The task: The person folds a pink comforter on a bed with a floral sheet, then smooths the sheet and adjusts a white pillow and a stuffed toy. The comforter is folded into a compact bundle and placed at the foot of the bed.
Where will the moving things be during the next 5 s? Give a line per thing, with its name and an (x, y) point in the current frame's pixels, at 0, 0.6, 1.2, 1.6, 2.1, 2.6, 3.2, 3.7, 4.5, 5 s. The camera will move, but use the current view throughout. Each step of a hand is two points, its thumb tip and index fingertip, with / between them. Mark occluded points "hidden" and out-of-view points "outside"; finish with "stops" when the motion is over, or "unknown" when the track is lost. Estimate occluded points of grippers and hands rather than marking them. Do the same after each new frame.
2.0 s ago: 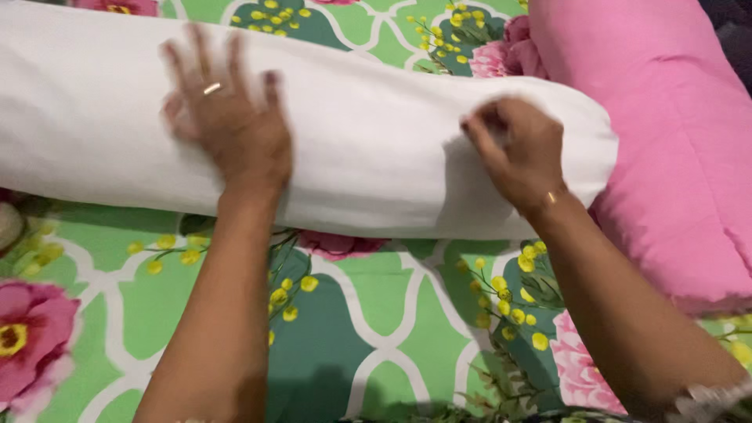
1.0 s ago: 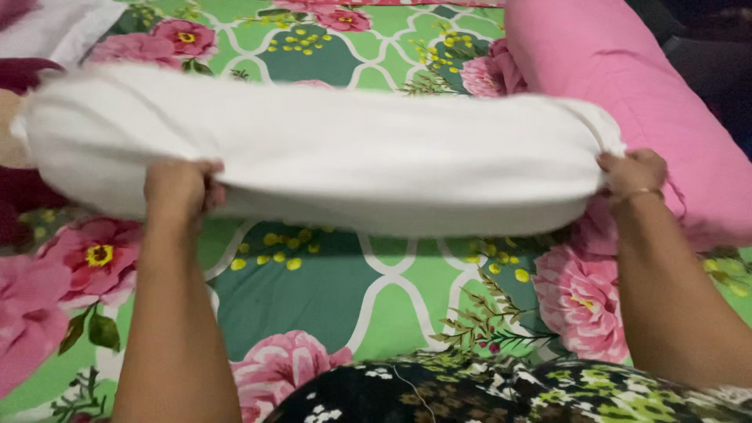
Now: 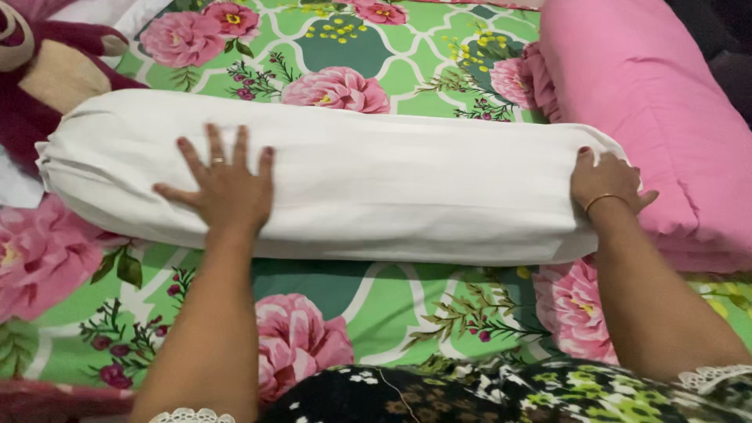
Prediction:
white bolster pillow: (341, 182) (366, 184) (338, 181) (340, 187) (342, 193) (324, 181) (342, 189) (318, 192) (328, 159) (304, 173)
left hand: (267, 153)/(241, 127) (201, 123)/(170, 99) (151, 110)/(112, 97) (147, 118)/(102, 108) (74, 132)/(58, 152) (27, 133)/(10, 148) (234, 138)/(218, 112) (219, 127)/(210, 110) (291, 159)/(282, 121) (278, 210)/(261, 166)
right hand: (582, 151)/(600, 155) (274, 170)/(282, 132) (476, 137)/(507, 133) (363, 145)/(385, 122) (522, 166)/(558, 151) (428, 131)/(454, 118) (373, 152)/(392, 133) (363, 206)/(383, 167) (383, 133)/(406, 106) (401, 82)/(427, 71)

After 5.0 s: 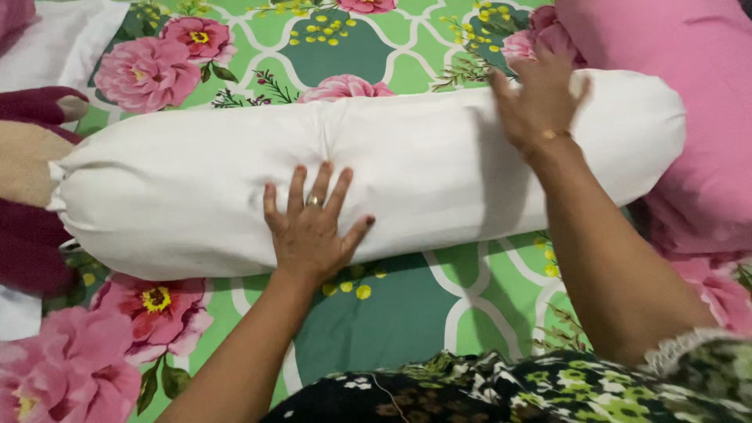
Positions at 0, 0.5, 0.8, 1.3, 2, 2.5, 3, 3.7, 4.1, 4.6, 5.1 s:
white bolster pillow: (376, 176) (418, 199) (425, 192) (410, 185) (375, 13) outside stops
maroon teddy bear: (26, 165) (26, 165) (26, 165) (26, 165) (26, 165) (26, 165) (150, 29) (372, 5) (375, 21) (381, 36) (381, 36)
left hand: (368, 218)/(347, 172) (329, 149)/(308, 123) (311, 148)/(282, 121) (172, 152)/(161, 168) (231, 4)/outside (183, 77)/(164, 63) (103, 134)/(84, 127) (335, 33)/(332, 22) (350, 83)/(305, 77) (368, 199)/(361, 171) (332, 278)/(317, 243)
right hand: (491, 79)/(511, 67) (423, 161)/(433, 130) (470, 143)/(481, 122) (645, 173)/(639, 186) (583, 21)/(578, 24) (486, 146)/(492, 138) (480, 176)/(482, 161) (412, 137)/(420, 104) (400, 125)/(411, 97) (409, 209)/(409, 182) (432, 286)/(425, 256)

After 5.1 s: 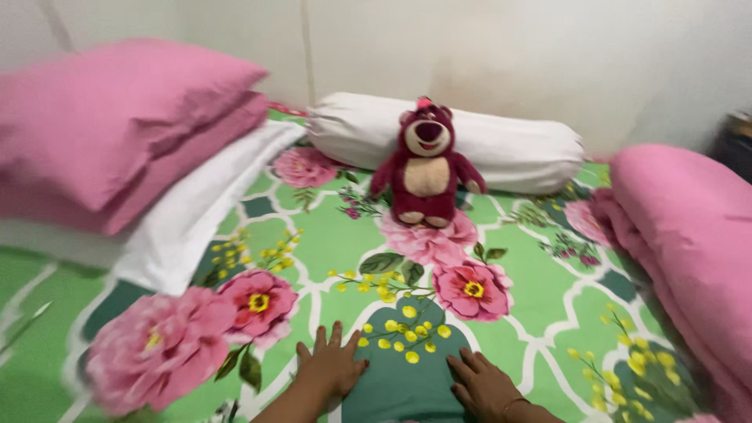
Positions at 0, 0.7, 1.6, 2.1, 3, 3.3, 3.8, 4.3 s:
green floral bed sheet: (411, 276) (411, 276) (411, 276) (411, 276) (411, 276) (426, 290) (419, 299) (436, 311)
left hand: (367, 364)/(357, 331) outside outside outside outside outside outside outside
right hand: (457, 390)/(452, 359) outside outside outside outside outside outside outside

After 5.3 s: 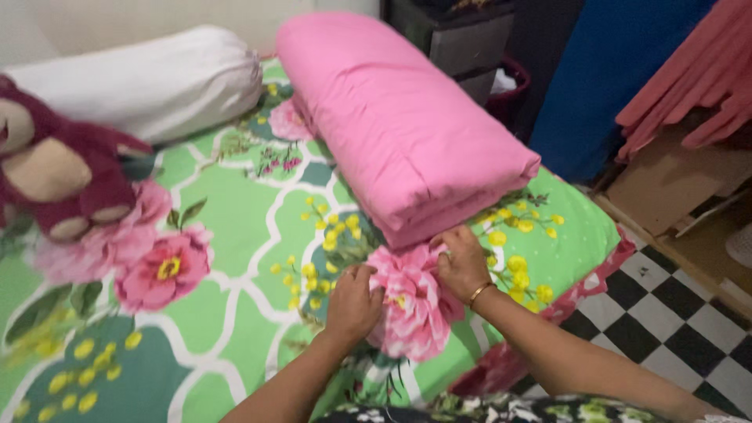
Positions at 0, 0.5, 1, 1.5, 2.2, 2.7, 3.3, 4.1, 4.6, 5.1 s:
folded pink comforter: (394, 123) (407, 121) (413, 115) (416, 121) (413, 115) (452, 171) stops
left hand: (382, 286)/(374, 266) (399, 207)/(401, 203) (401, 219)/(400, 207) (399, 215)/(397, 207) (445, 188)/(423, 166) (378, 294)/(348, 279) outside outside outside outside
right hand: (442, 252)/(434, 241) (437, 174)/(437, 154) (413, 166)/(401, 138) (482, 133)/(494, 116) (494, 166)/(503, 138) (478, 240)/(482, 213) (329, 380)/(306, 337) (197, 369)/(186, 329) outside/(32, 404) outside

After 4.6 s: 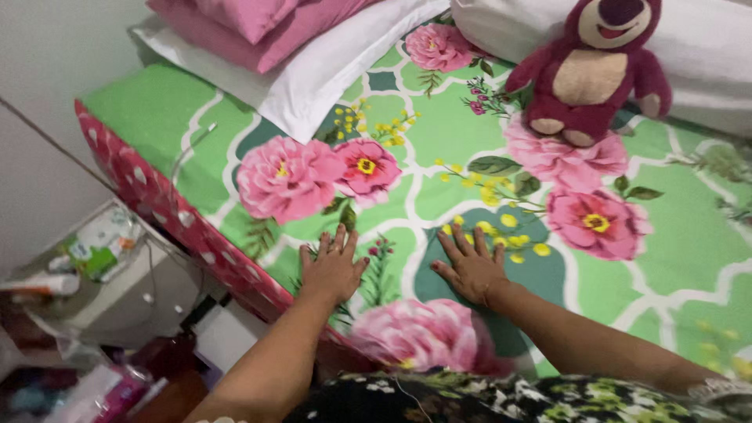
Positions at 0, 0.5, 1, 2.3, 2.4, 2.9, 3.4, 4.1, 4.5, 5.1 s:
green floral bed sheet: (517, 206) (517, 206) (517, 206) (542, 229) (546, 228) (556, 248) (597, 275) (717, 303) outside outside
left hand: (366, 259)/(353, 230) (283, 194)/(268, 170) (285, 194)/(252, 176) (450, 260)/(455, 225) (477, 293)/(487, 256) outside outside outside outside outside
right hand: (435, 267)/(443, 232) (298, 229)/(305, 200) (464, 243)/(493, 228) outside outside outside outside outside outside outside

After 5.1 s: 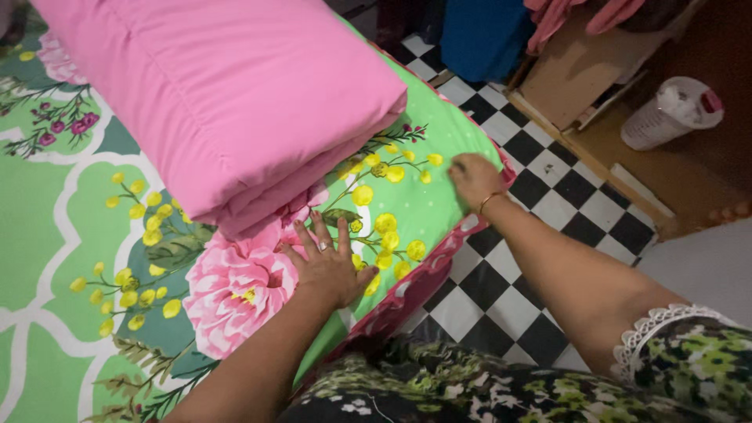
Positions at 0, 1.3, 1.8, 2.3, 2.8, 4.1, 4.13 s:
folded pink comforter: (229, 94) (229, 94) (229, 94) (229, 94) (229, 94) (190, 37) (184, 35)
green floral bed sheet: (153, 294) (351, 217) (361, 192) (352, 238) (346, 250) outside outside
left hand: (376, 271)/(339, 219) (465, 134)/(437, 110) (434, 98)/(412, 104) (407, 125)/(397, 131) (394, 82)/(378, 91) (306, 28)/(281, 22) (302, 30)/(273, 25)
right hand: (450, 173)/(454, 161) (471, 133)/(475, 132) (506, 107)/(505, 111) (434, 76)/(434, 82) (345, 61)/(345, 66) (284, 10)/(268, 1) (281, 11)/outside

